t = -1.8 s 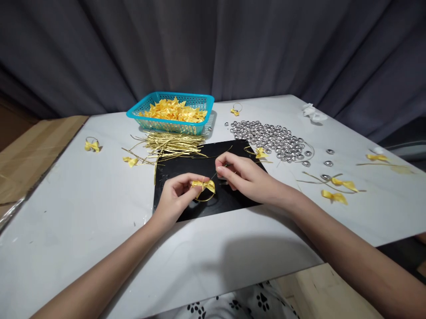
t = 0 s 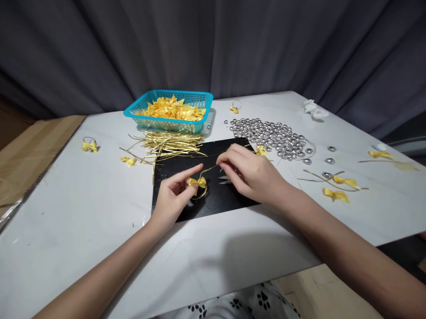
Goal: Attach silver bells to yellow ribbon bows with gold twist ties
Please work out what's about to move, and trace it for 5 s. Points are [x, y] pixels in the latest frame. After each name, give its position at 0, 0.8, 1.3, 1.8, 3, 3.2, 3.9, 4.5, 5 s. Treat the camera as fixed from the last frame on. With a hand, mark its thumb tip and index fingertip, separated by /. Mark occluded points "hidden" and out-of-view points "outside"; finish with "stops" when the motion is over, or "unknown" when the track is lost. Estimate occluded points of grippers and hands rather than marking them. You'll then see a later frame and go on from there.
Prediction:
left hand: [201, 186]/[203, 167] [199, 178]/[200, 178] [207, 183]/[207, 180] [201, 177]/[201, 161] [205, 189]/[209, 181] [201, 180]/[205, 173] [211, 193]/[214, 192] [201, 175]/[207, 177] [201, 176]/[205, 177]
right hand: [224, 165]/[218, 166] [228, 163]/[221, 164] [231, 156]/[224, 158] [225, 166]/[219, 166] [227, 161]/[222, 161] [224, 165]/[219, 166] [213, 182]/[211, 186] [203, 178]/[199, 175] [204, 174]/[209, 175]

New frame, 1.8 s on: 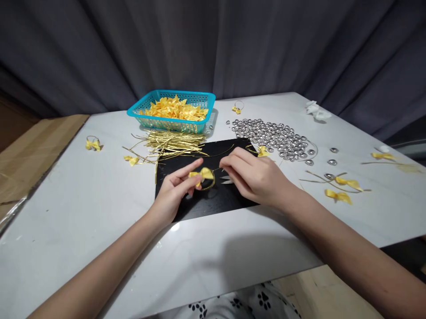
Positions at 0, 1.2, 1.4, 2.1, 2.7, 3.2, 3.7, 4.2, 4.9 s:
yellow ribbon bow with bell and gold twist tie: [203, 175] [203, 187] [202, 180] [205, 189] [201, 184] [203, 183] [202, 184] [210, 189] [212, 193]
left hand: [203, 176]/[203, 160] [207, 189]/[212, 181] [203, 179]/[207, 173] [213, 193]/[216, 192] [203, 174]/[209, 176] [204, 175]/[207, 177] [204, 176]/[206, 177] [202, 176]/[201, 187] [204, 187]/[199, 197]
right hand: [227, 166]/[221, 166] [230, 161]/[224, 161] [227, 165]/[221, 166] [215, 182]/[213, 186] [205, 177]/[202, 175] [207, 173]/[211, 175] [207, 174]/[209, 177] [206, 176]/[207, 179] [204, 184]/[210, 175]

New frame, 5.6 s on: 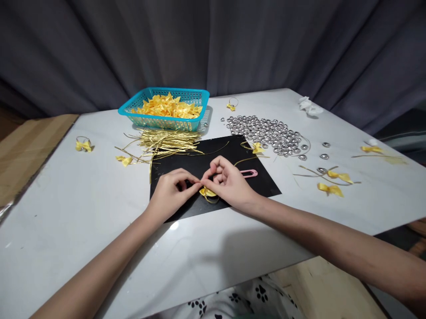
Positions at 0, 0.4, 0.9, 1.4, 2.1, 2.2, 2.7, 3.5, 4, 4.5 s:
yellow ribbon bow with bell and gold twist tie: [208, 191] [205, 190] [205, 190] [204, 185] [207, 186] [207, 185] [189, 181] [189, 187] [198, 189] [205, 195]
pink thread snips: [246, 174] [246, 174] [246, 174] [246, 174] [246, 174] [246, 174] [246, 174] [226, 170] [226, 172] [221, 188]
left hand: [201, 183]/[199, 185] [197, 176]/[198, 189] [200, 175]/[198, 176] [197, 171]/[197, 167] [202, 183]/[202, 177] [202, 179]/[202, 176] [187, 161]/[182, 152] [195, 175]/[194, 144] [200, 186]/[205, 154] [204, 193]/[212, 160]
right hand: [202, 181]/[213, 173] [202, 179]/[214, 171] [202, 179]/[214, 172] [203, 174]/[218, 169] [204, 178]/[213, 171] [207, 174]/[214, 167] [217, 170]/[213, 165] [230, 171]/[229, 171] [226, 170]/[222, 178] [220, 193]/[227, 198]

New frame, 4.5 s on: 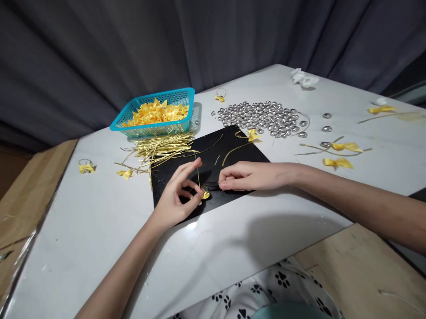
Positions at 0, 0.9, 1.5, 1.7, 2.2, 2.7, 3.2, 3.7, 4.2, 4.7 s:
pink thread snips: [216, 185] [214, 191] [213, 193] [212, 193] [213, 194] [211, 195] [211, 194] [212, 195] [211, 195] [225, 181]
left hand: [204, 193]/[204, 158] [207, 196]/[205, 159] [208, 197]/[203, 157] stops
right hand: [218, 189]/[228, 193] [214, 194]/[223, 197] [212, 197]/[224, 200] [212, 196]/[224, 201] [212, 197]/[226, 201] [210, 197]/[225, 200] [211, 193]/[224, 198] [211, 194]/[226, 198] [209, 195]/[223, 199] [227, 188]/[237, 187]

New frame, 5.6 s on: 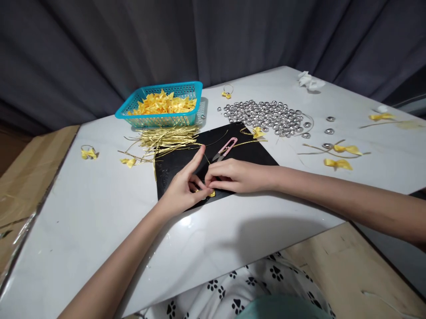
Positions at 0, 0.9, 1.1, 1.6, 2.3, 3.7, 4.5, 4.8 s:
yellow ribbon bow with bell and gold twist tie: [211, 192] [212, 194] [213, 194] [214, 183] [216, 179] [212, 179] stops
left hand: [214, 192]/[206, 145] [216, 192]/[212, 161] [217, 191]/[212, 161] [213, 179]/[214, 179] [214, 176]/[216, 181] [212, 174]/[213, 178] [210, 173]/[210, 176] [211, 178]/[213, 179]
right hand: [210, 186]/[210, 190] [212, 189]/[211, 189] [210, 187]/[214, 191] [213, 173]/[215, 177] [216, 168]/[215, 169] [216, 170]/[216, 172] [212, 172]/[209, 173] [211, 174]/[210, 176]

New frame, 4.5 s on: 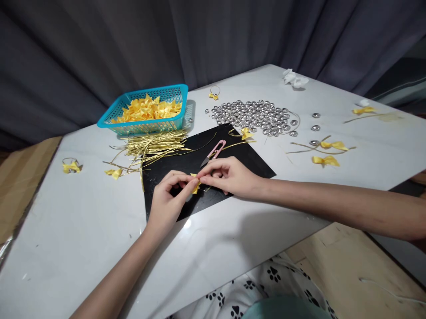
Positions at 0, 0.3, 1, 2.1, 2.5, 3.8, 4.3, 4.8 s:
yellow ribbon bow with bell and gold twist tie: [196, 184] [198, 185] [201, 190] [199, 185] [200, 192] [203, 185] stops
right hand: [199, 179]/[197, 180] [199, 181]/[198, 183] [199, 180]/[203, 185] [204, 187]/[204, 190] [203, 185]/[204, 189] [201, 181]/[205, 184] [201, 182]/[202, 187] [201, 182]/[202, 187]

